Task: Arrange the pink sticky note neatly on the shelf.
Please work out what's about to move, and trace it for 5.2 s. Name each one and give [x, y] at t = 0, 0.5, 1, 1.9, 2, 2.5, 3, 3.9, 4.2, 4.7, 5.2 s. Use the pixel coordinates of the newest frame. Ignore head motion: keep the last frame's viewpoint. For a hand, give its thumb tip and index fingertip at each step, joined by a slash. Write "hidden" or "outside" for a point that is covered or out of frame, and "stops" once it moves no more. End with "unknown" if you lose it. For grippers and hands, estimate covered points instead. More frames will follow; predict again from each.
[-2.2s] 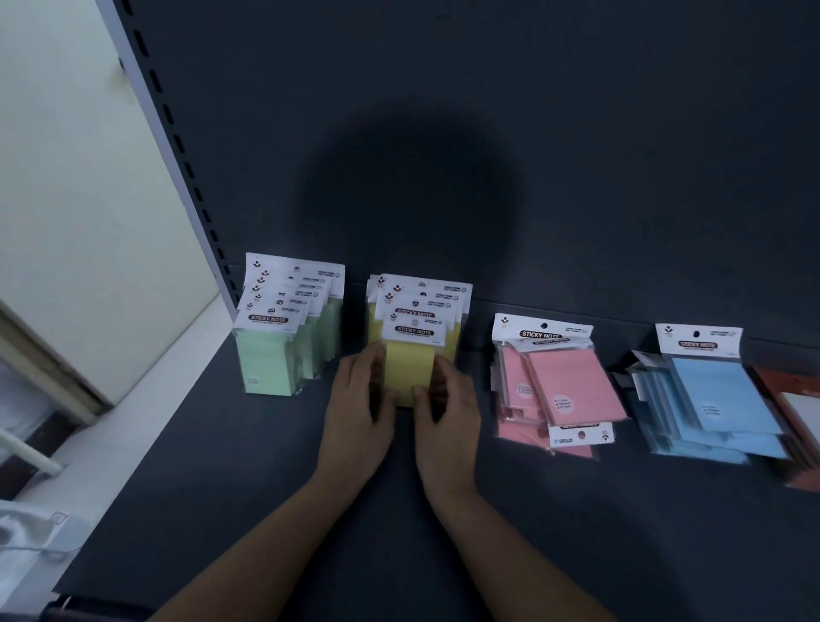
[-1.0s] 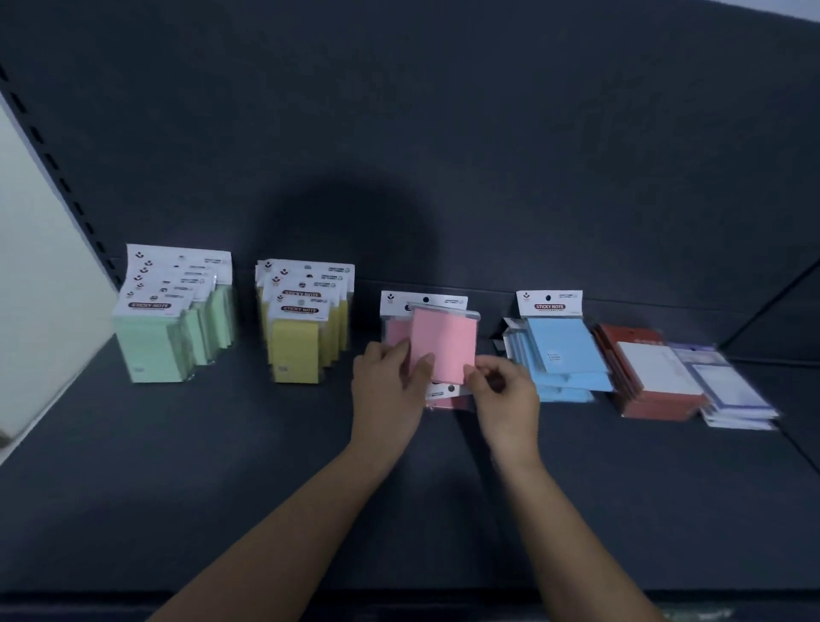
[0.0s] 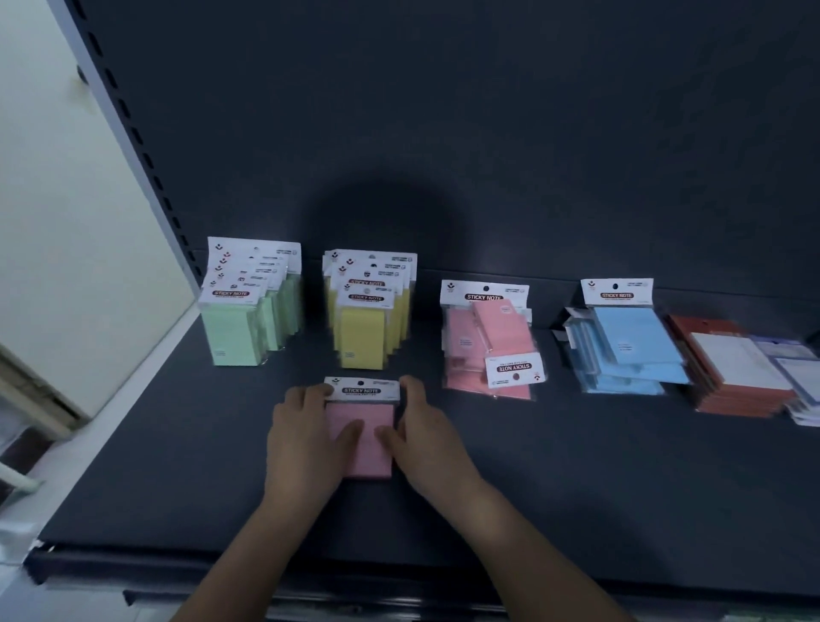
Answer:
narrow pink sticky note pack: [507, 340] [509, 338] [557, 343] [458, 448] stops
wide pink sticky note pack: [464, 326] [464, 326] [464, 326] [464, 326] [464, 326] [500, 332] [563, 453] [581, 478] stops
square pink sticky note pack: hidden hidden hidden hidden hidden hidden [495, 336] [497, 333] [501, 354] [443, 363] [356, 415]
left hand: [352, 419]/[327, 383] [498, 373]/[499, 328] [515, 377]/[512, 329] [451, 440]/[438, 423] [453, 433]/[441, 415] [466, 353]/[466, 336] [525, 461]/[530, 422] [490, 385]/[479, 336] [467, 355]/[457, 349] [468, 414]/[469, 397] [340, 407]/[326, 384]
right hand: [380, 422]/[393, 370] [511, 357]/[525, 367] [568, 353]/[577, 354] [460, 424]/[459, 380] [475, 406]/[473, 372] [526, 373]/[521, 353] [572, 443]/[583, 421] [509, 385]/[514, 346] [510, 382]/[514, 371] [457, 372]/[461, 372] [369, 406]/[378, 373]

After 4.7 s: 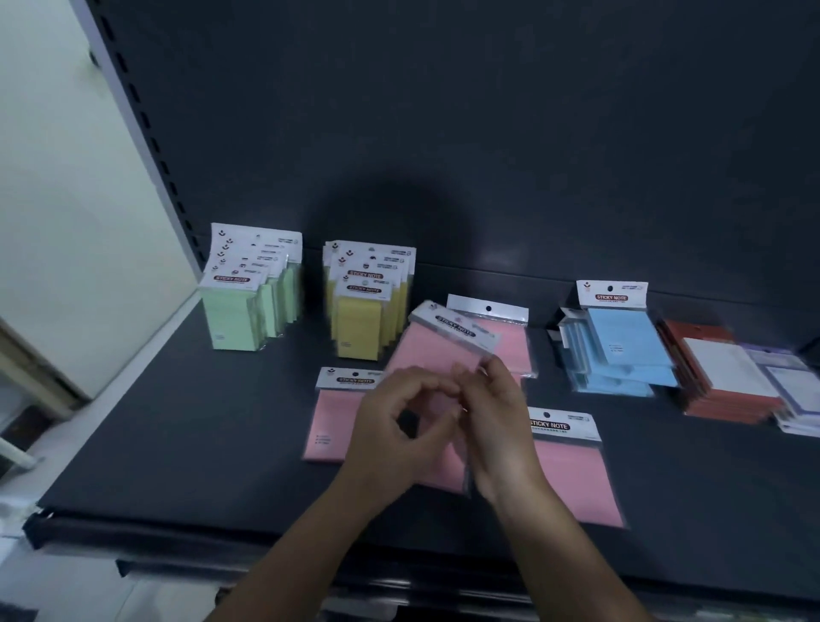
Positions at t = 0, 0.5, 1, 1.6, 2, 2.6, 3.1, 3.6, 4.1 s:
square pink sticky note pack: [436, 354] [350, 402] [355, 418] [343, 417] stops
wide pink sticky note pack: [500, 337] [500, 337] [500, 337] [500, 351] [550, 367] [573, 414] [555, 460] [540, 468] [540, 468]
left hand: [457, 404]/[459, 387] [334, 393]/[321, 370] [385, 380]/[380, 345] [472, 368]/[468, 352] [512, 408]/[509, 369] [540, 412]/[563, 393] [546, 459]/[543, 412] [502, 403]/[495, 348] [474, 357]/[468, 340]
right hand: [449, 364]/[453, 364] [363, 394]/[373, 363] [459, 356]/[466, 327] [542, 374]/[544, 364] [586, 397]/[620, 376] [596, 467]/[567, 421] [585, 463]/[600, 443] [542, 399]/[541, 373] [508, 367]/[509, 357]

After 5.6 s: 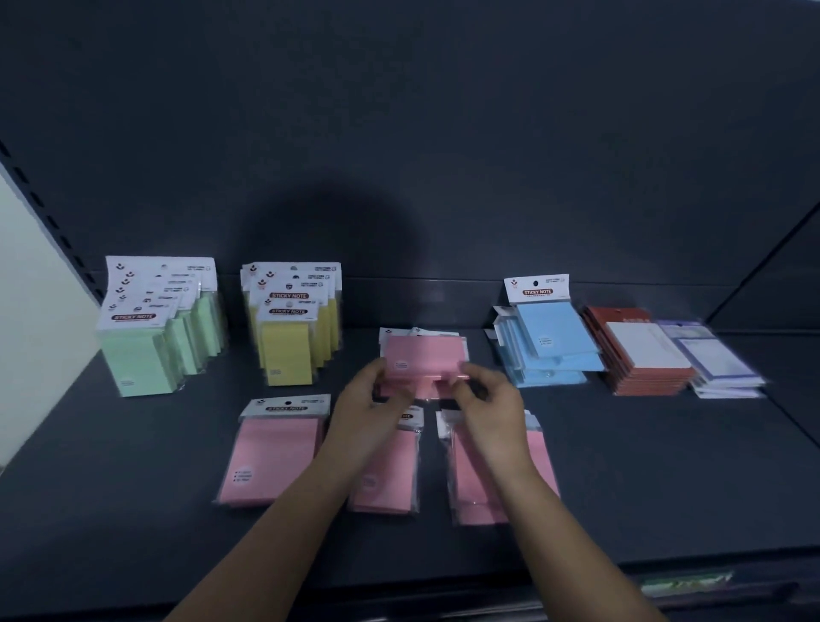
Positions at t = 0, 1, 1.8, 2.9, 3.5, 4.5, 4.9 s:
wide pink sticky note pack: [424, 357] [500, 460] [493, 472] [493, 472] [493, 472] hidden hidden
narrow pink sticky note pack: hidden [424, 364] [428, 367] [390, 453] stops
wide pink sticky note pack: hidden [450, 373] hidden [420, 367] [496, 397] [514, 463] [536, 431]
left hand: [414, 385]/[414, 359] [467, 449]/[473, 410] [405, 359]/[414, 351] [416, 396]/[396, 366] [459, 397]/[443, 347] [499, 452]/[493, 423] [508, 432]/[515, 393]
right hand: [451, 376]/[454, 363] [520, 442]/[536, 419] [435, 362]/[443, 345] [453, 397]/[450, 366] [520, 375]/[536, 359] [544, 443]/[538, 444] [564, 435]/[574, 403]

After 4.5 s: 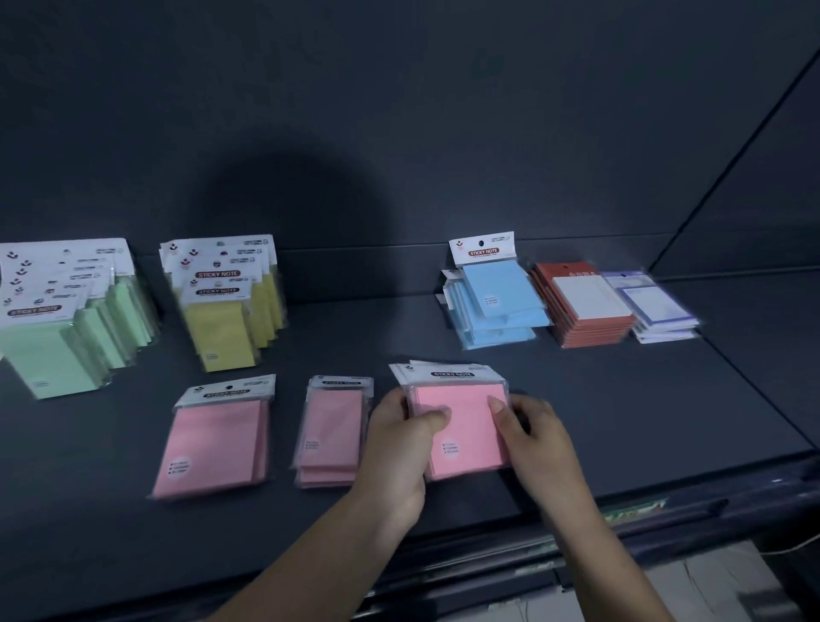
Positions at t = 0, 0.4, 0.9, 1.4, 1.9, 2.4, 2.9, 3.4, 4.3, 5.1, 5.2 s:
square pink sticky note pack: [214, 439] [214, 439] [214, 439] [214, 439] [214, 439] [214, 439] [232, 431] [219, 434] [355, 305] [362, 297] [362, 297]
wide pink sticky note pack: [461, 423] [479, 389] [473, 375] [398, 308] [358, 286] [354, 289] [354, 289] [354, 289] hidden hidden hidden
left hand: [446, 414]/[440, 386] [453, 394]/[457, 355] [443, 396]/[440, 355] [368, 331]/[364, 286] [334, 312]/[318, 277] [283, 360]/[293, 331] [257, 429]/[231, 395] [200, 435]/[171, 400] [336, 330]/[325, 291] [325, 341]/[319, 335] [318, 360]/[312, 366]
right hand: [492, 401]/[488, 402] [508, 390]/[519, 359] [494, 396]/[508, 354] [419, 331]/[434, 283] [382, 292]/[395, 262] [379, 328]/[401, 291] [334, 407]/[323, 393] [234, 432]/[225, 398] [379, 318]/[383, 293] [382, 339]/[398, 306] [386, 355]/[386, 341]

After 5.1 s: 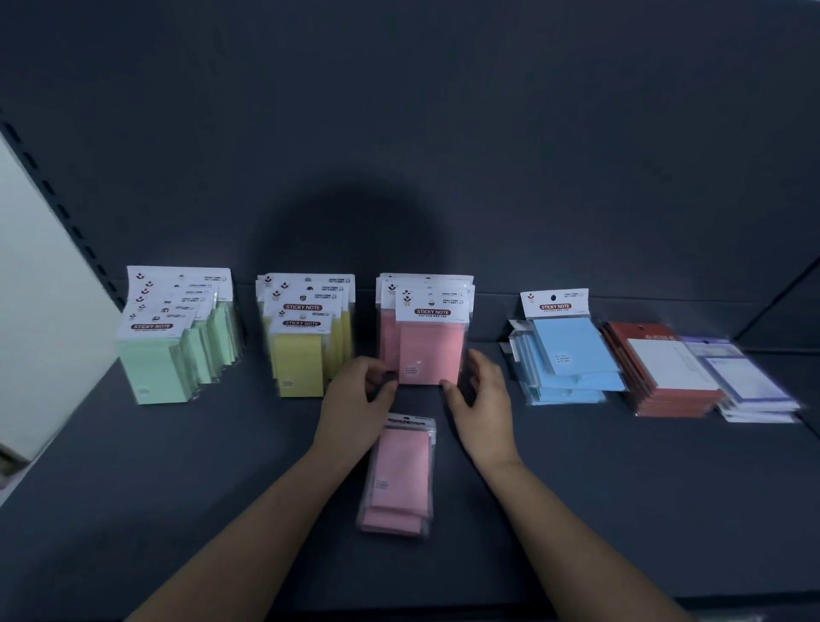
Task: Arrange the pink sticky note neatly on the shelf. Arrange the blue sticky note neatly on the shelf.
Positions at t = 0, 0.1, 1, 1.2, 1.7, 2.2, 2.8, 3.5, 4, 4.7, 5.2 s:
narrow pink sticky note pack: [400, 468] [400, 468] [429, 367] [429, 365] [427, 367] stops
square blue sticky note pack: [570, 335] [570, 335] [570, 335] [570, 335] [570, 335] [570, 335] [570, 335] [580, 345] [482, 471] [474, 468] [474, 468]
narrow blue sticky note pack: hidden hidden hidden hidden hidden hidden hidden hidden [588, 351] [582, 343] [562, 466]
left hand: [392, 380]/[387, 374] [385, 399]/[378, 404] [408, 393]/[402, 347] [413, 391]/[407, 364] [411, 390]/[378, 344] [413, 391]/[407, 340] [525, 375]/[522, 345] [552, 343]/[554, 339] [457, 456]/[447, 435] [593, 353]/[562, 332] [567, 452]/[561, 427]
right hand: [447, 384]/[464, 352] [450, 402]/[451, 388] [450, 389]/[451, 355] [450, 389]/[452, 358] [437, 392]/[463, 349] [419, 392]/[457, 341] [571, 354]/[563, 330] [596, 356]/[599, 349] [485, 467]/[497, 402] [595, 355]/[600, 339] [577, 445]/[598, 440]

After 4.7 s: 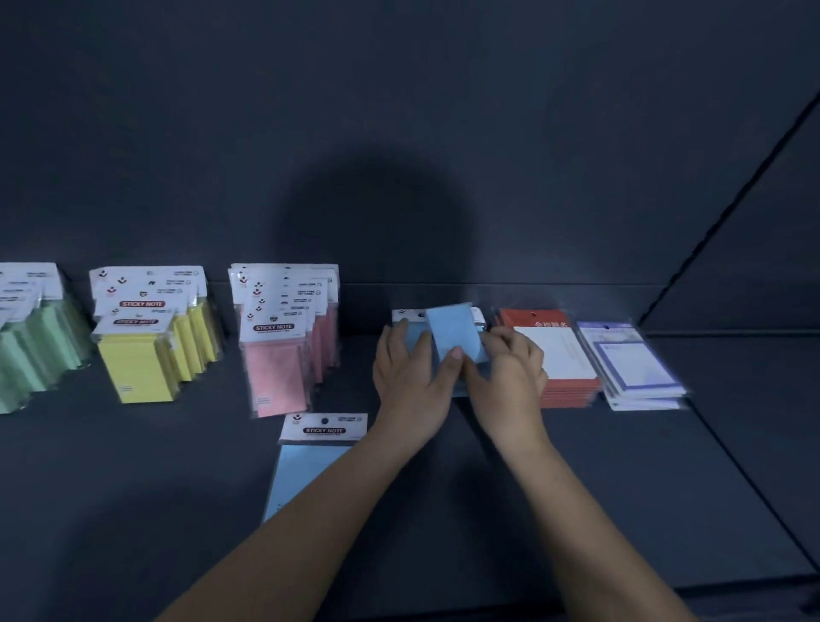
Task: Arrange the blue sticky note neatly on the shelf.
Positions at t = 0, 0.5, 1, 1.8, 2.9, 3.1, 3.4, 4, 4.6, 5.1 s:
narrow blue sticky note pack: [455, 333] [416, 471] [402, 499] stops
wide blue sticky note pack: [423, 333] [423, 333] [423, 333] [511, 466] [504, 504] [504, 504] [504, 504] [504, 504] [504, 504] hidden
square blue sticky note pack: hidden hidden hidden [442, 348] [432, 383] [406, 412] [314, 466] [319, 473] [306, 469] [306, 469]
wide blue sticky note pack: hidden hidden hidden [440, 358] [440, 358] [440, 358] [440, 358] [440, 358] [435, 371] [502, 473]
left hand: [454, 344]/[435, 322] [413, 454]/[403, 427] [403, 410]/[381, 362] [452, 446]/[444, 437] [401, 373]/[399, 375] [370, 397]/[362, 386] [283, 454]/[289, 426] [317, 457]/[302, 413] [403, 373]/[402, 368] [465, 481]/[462, 422]
right hand: [461, 347]/[474, 329] [426, 445]/[446, 439] [473, 394]/[479, 378] [534, 470]/[545, 432] [457, 384]/[470, 380] [428, 401]/[453, 390] [330, 459]/[340, 419] [373, 420]/[377, 387] [476, 380]/[477, 372] [534, 469]/[536, 426]

